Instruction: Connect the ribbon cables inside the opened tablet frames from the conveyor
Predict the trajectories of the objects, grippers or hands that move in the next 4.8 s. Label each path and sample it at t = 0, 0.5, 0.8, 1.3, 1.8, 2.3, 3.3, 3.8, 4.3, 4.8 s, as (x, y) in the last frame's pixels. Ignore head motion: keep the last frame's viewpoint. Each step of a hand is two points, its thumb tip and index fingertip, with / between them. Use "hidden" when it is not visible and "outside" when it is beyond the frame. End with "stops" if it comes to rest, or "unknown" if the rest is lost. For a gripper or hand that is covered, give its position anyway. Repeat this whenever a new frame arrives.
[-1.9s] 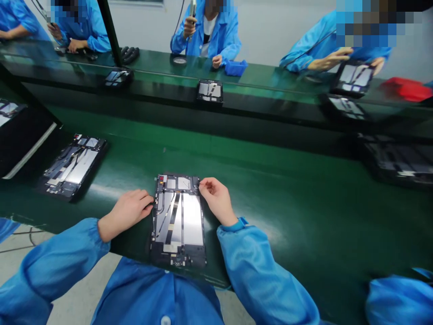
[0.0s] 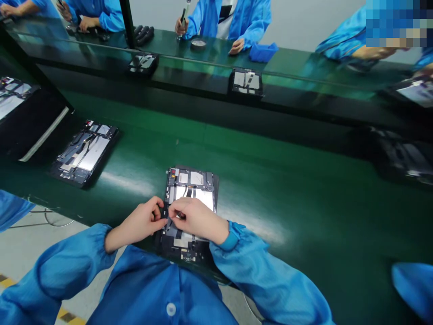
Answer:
opened black tablet frame with silver battery: (189, 215) (189, 215) (189, 215) (189, 215) (189, 215) (189, 215) (189, 215) (189, 215) (189, 215) (180, 208)
left hand: (166, 218)/(163, 208) (163, 218)/(162, 211) (164, 213)/(163, 207) (169, 206)/(163, 204) (166, 204)/(163, 198) (167, 199)/(164, 192) (170, 184)/(165, 180) (176, 181)/(167, 181) (168, 178)/(167, 182) (165, 188)/(166, 170)
right hand: (176, 216)/(172, 219) (169, 204)/(167, 208) (171, 200)/(168, 203) (169, 198)/(167, 202) (171, 188)/(169, 191) (174, 185)/(171, 186) (179, 180)/(174, 177) (179, 180)/(175, 176) (206, 183)/(204, 178) (207, 208)/(205, 198)

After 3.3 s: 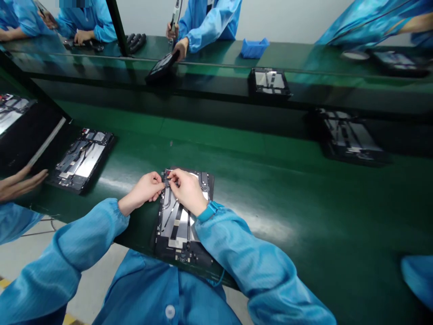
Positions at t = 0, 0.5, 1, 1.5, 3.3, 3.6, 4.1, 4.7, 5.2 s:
opened black tablet frame with silver battery: (185, 217) (185, 217) (185, 217) (174, 210) (81, 157) stops
opened black tablet frame with silver battery: (348, 136) (348, 136) (348, 136) (348, 136) hidden (253, 126) (189, 219) (189, 224) (189, 224)
left hand: (166, 186)/(160, 182) (171, 182)/(162, 183) (163, 180)/(162, 184) (159, 190)/(160, 172) (168, 179)/(173, 173) (168, 175)/(171, 170) (172, 213)/(174, 198) (170, 202)/(171, 199) (180, 199)/(183, 200)
right hand: (174, 182)/(169, 179) (174, 181)/(169, 178) (198, 183)/(197, 178) (201, 208)/(201, 198) unknown

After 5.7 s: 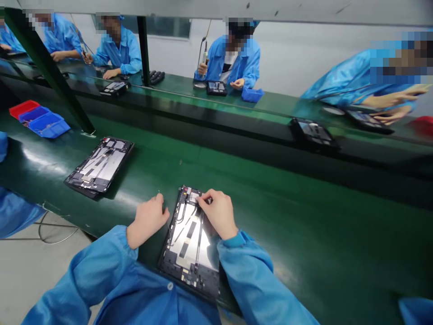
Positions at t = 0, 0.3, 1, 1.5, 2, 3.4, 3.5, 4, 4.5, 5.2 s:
left hand: (164, 207)/(163, 205) (177, 202)/(178, 200) (183, 205)/(180, 199) (180, 201)/(180, 201) (184, 195)/(182, 201) (192, 217)/(192, 212) (200, 215)/(200, 208) (215, 210)/(215, 214) (214, 209)/(214, 213) (212, 207)/(211, 210)
right hand: (200, 197)/(202, 201) (204, 207)/(204, 211) (203, 213)/(202, 217) (202, 215)/(202, 220) (208, 215)/(207, 219) (223, 218)/(223, 215) (224, 217)/(225, 214) (228, 218)/(229, 215) (230, 217)/(232, 215) (220, 211)/(222, 205)

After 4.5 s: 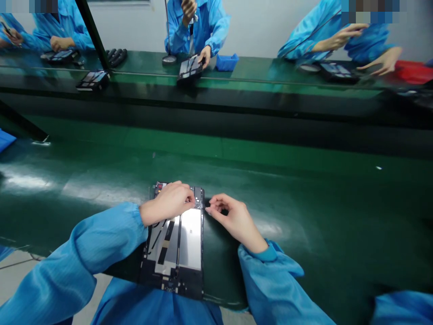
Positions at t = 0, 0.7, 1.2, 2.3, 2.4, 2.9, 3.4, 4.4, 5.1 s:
left hand: (191, 201)/(192, 205) (189, 199)/(189, 202) (189, 199)/(189, 202) (155, 192)/(162, 189) (146, 200)/(153, 198) (147, 226)/(151, 225) (146, 239)/(148, 215) (150, 225)/(144, 219) (149, 222)/(146, 214)
right hand: (207, 207)/(210, 204) (197, 202)/(199, 195) (197, 203)/(199, 196) (198, 201)/(203, 194) (202, 198)/(206, 193) (150, 243)/(149, 238) (162, 230)/(157, 235) (156, 215)/(153, 221) (157, 207)/(154, 211)

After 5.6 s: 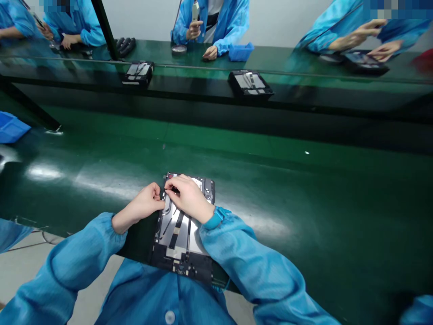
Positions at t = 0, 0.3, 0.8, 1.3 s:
left hand: (161, 204)/(158, 195) (162, 199)/(158, 190) (166, 193)/(160, 184) (171, 187)/(162, 185)
right hand: (170, 190)/(167, 191) (172, 187)/(168, 183) (175, 187)/(169, 183) (182, 183)/(177, 180)

